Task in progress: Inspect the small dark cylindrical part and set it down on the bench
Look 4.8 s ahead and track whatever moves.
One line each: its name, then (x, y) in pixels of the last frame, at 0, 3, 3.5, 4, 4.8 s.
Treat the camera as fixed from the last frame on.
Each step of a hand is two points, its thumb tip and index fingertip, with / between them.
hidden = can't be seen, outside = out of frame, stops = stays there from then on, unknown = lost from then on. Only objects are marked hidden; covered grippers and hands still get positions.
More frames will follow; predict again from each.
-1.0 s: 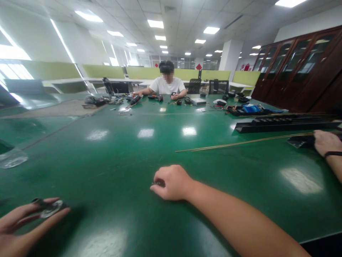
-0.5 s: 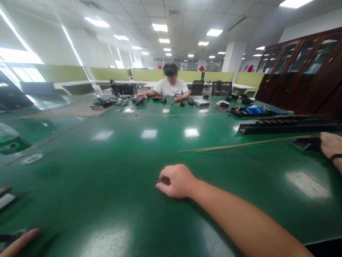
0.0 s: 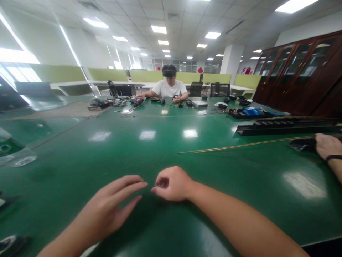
small dark cylindrical part with silver collar and shaft: (11, 245) hidden hidden (84, 175) (142, 178)
right hand: (152, 193)/(157, 189) (151, 207)/(154, 197) (150, 208)/(154, 197) (157, 183)/(161, 178) (163, 182)/(171, 189)

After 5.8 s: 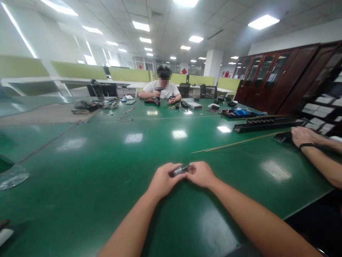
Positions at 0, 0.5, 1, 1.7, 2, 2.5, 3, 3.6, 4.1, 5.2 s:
small dark cylindrical part with silver collar and shaft: (178, 171) (178, 169) (180, 171) (182, 171) (183, 172) (182, 171) (181, 171) (181, 171) (178, 169) (136, 181)
left hand: (185, 175)/(184, 167) (182, 174)/(181, 166) (183, 177)/(184, 169) (186, 176)/(185, 169) (187, 177)/(186, 170) (187, 177)/(185, 169) (186, 176)/(184, 168) (185, 174)/(183, 168) (183, 172)/(180, 165) (146, 187)/(139, 180)
right hand: (185, 174)/(192, 176) (186, 176)/(184, 168) (190, 176)/(186, 167) (189, 174)/(186, 172) (188, 176)/(186, 173) (188, 175)/(188, 172) (189, 174)/(189, 172) (189, 174)/(189, 172) (190, 170)/(190, 169) (187, 171)/(191, 175)

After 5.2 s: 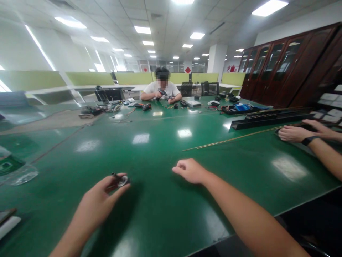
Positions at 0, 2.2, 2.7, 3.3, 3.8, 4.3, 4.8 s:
small dark cylindrical part with silver collar and shaft: (121, 180) (46, 236) (91, 199) (124, 171) (165, 168) (168, 171) (168, 168)
right hand: (173, 170)/(178, 174) (170, 180)/(173, 178) (170, 182)/(173, 179) (171, 182)/(173, 179) (175, 178)/(174, 173) stops

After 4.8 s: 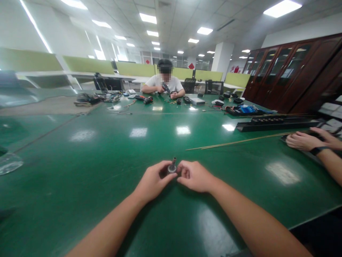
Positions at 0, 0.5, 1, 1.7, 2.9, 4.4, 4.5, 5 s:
right hand: (180, 180)/(179, 175) (181, 175)/(178, 167) (180, 176)/(176, 172) (179, 177)/(178, 174) (179, 177)/(178, 174) (179, 176)/(180, 174) stops

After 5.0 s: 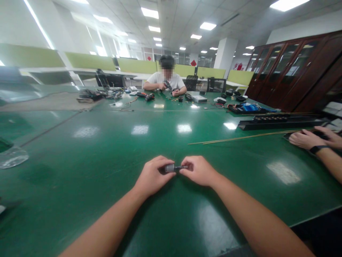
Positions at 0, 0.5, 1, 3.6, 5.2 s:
small dark cylindrical part with silver collar and shaft: (170, 168) (168, 166) (155, 151) outside outside
left hand: (174, 172)/(176, 165) (172, 171)/(173, 163) (161, 152)/(156, 146) (145, 187)/(148, 176) unknown
right hand: (182, 171)/(182, 170) (182, 168)/(183, 167) (187, 153)/(187, 157) (178, 174)/(180, 172) (177, 184)/(178, 175)

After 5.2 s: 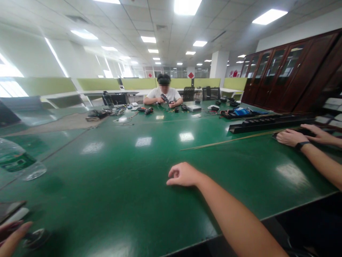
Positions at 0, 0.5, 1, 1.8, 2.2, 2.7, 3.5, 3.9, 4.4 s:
small dark cylindrical part with silver collar and shaft: (36, 238) (80, 201) (106, 179) (168, 171) (168, 170) (167, 170) (166, 172) stops
right hand: (167, 186)/(169, 178) (167, 187)/(168, 179) (168, 184)/(170, 177) (173, 182)/(175, 180) (172, 182)/(175, 180) (172, 180)/(174, 179) (173, 174)/(172, 172) stops

